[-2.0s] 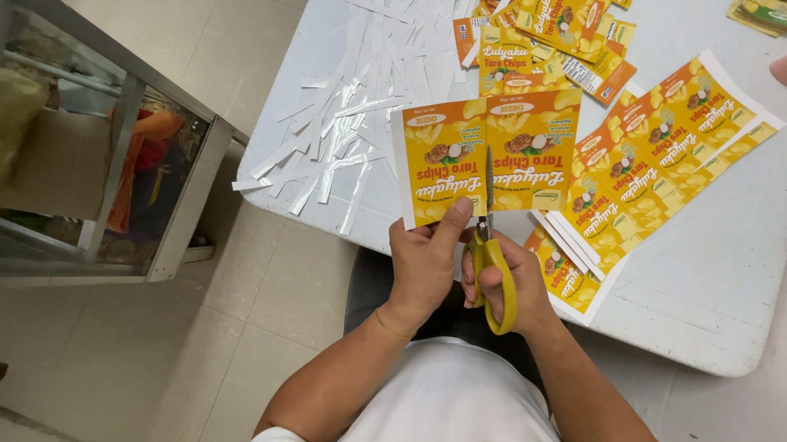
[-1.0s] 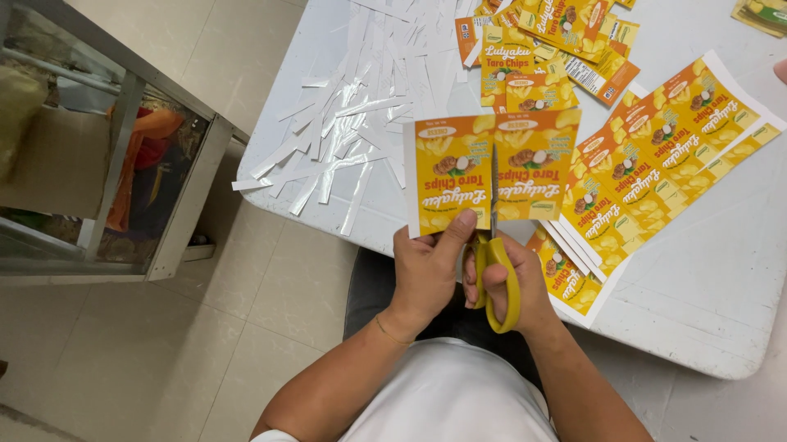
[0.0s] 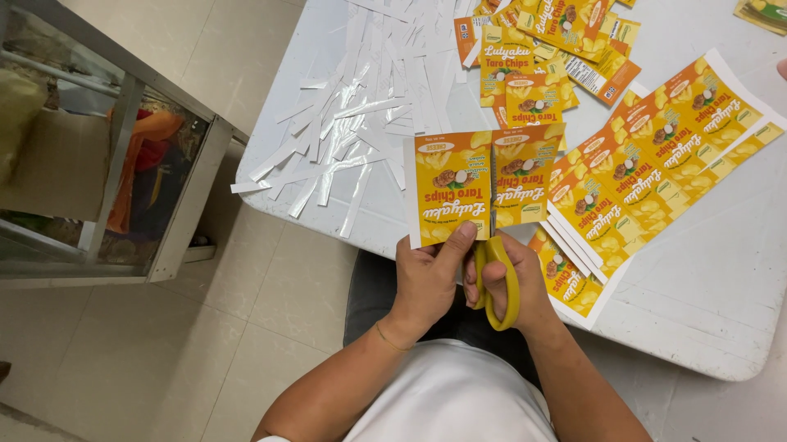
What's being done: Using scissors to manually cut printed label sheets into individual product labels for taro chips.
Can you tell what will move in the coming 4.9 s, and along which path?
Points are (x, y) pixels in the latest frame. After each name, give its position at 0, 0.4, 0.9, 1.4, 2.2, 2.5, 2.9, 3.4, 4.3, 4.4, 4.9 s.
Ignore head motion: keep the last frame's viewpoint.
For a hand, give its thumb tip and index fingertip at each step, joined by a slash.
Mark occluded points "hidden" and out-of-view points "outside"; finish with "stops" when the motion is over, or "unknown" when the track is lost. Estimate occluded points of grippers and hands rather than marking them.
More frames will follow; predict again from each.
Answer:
yellow-handled scissors: (493, 247) (499, 244) (497, 246) (504, 242) (508, 236) (508, 234) (507, 230) (505, 237) stops
taro chips label with white margin: (449, 189) (456, 191) (453, 186) (463, 196) (471, 196) (471, 195) (468, 175) (462, 180) stops
yellow taro chips label: (525, 174) (531, 178) (536, 177) (537, 180) (539, 176) (539, 176) (552, 170) (542, 169) (546, 177) stops
left hand: (475, 222)/(475, 249) (477, 226)/(476, 247) (475, 220)/(475, 248) (484, 233)/(483, 256) (488, 231)/(485, 253) (485, 232)/(484, 253) (470, 211)/(467, 215) (454, 211)/(459, 215) stops
right hand: (492, 268)/(471, 280) (504, 263)/(473, 275) (504, 266)/(471, 273) (501, 261)/(475, 267) (510, 260)/(480, 262) (508, 256)/(477, 261) (487, 251)/(483, 254) (493, 263)/(479, 261) (488, 263)/(479, 262) (489, 260)/(479, 261) (495, 259)/(477, 258)

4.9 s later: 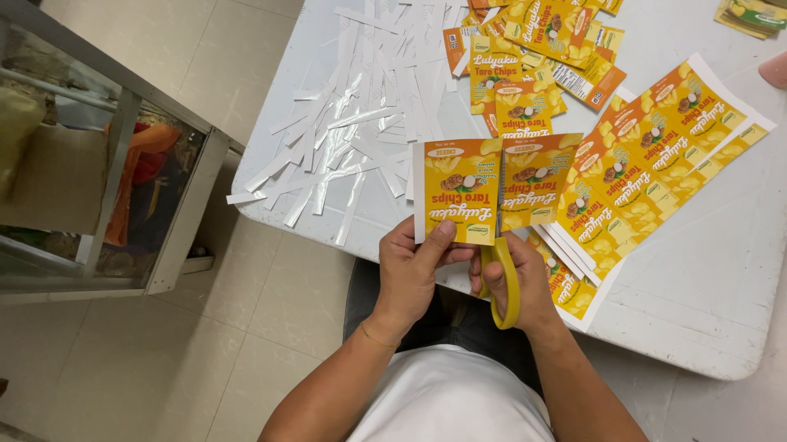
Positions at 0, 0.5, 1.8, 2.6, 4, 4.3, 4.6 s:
yellow-handled scissors: (499, 243) (501, 243) (501, 241) (494, 252) (666, 264) stops
taro chips label with white margin: (457, 192) (459, 191) (457, 203) (450, 199) (548, 145) (563, 142) (565, 134)
yellow taro chips label: (537, 180) (535, 179) (532, 183) (544, 118) stops
left hand: (452, 220)/(456, 222) (452, 220)/(456, 222) (452, 232)/(458, 237) (446, 226)/(451, 231) (548, 179)/(507, 127) (551, 152)/(519, 105) (551, 172)/(535, 93)
right hand: (488, 264)/(472, 264) (489, 262)/(473, 259) (485, 268)/(471, 261) (493, 273)/(473, 285) (646, 283)/(633, 256) stops

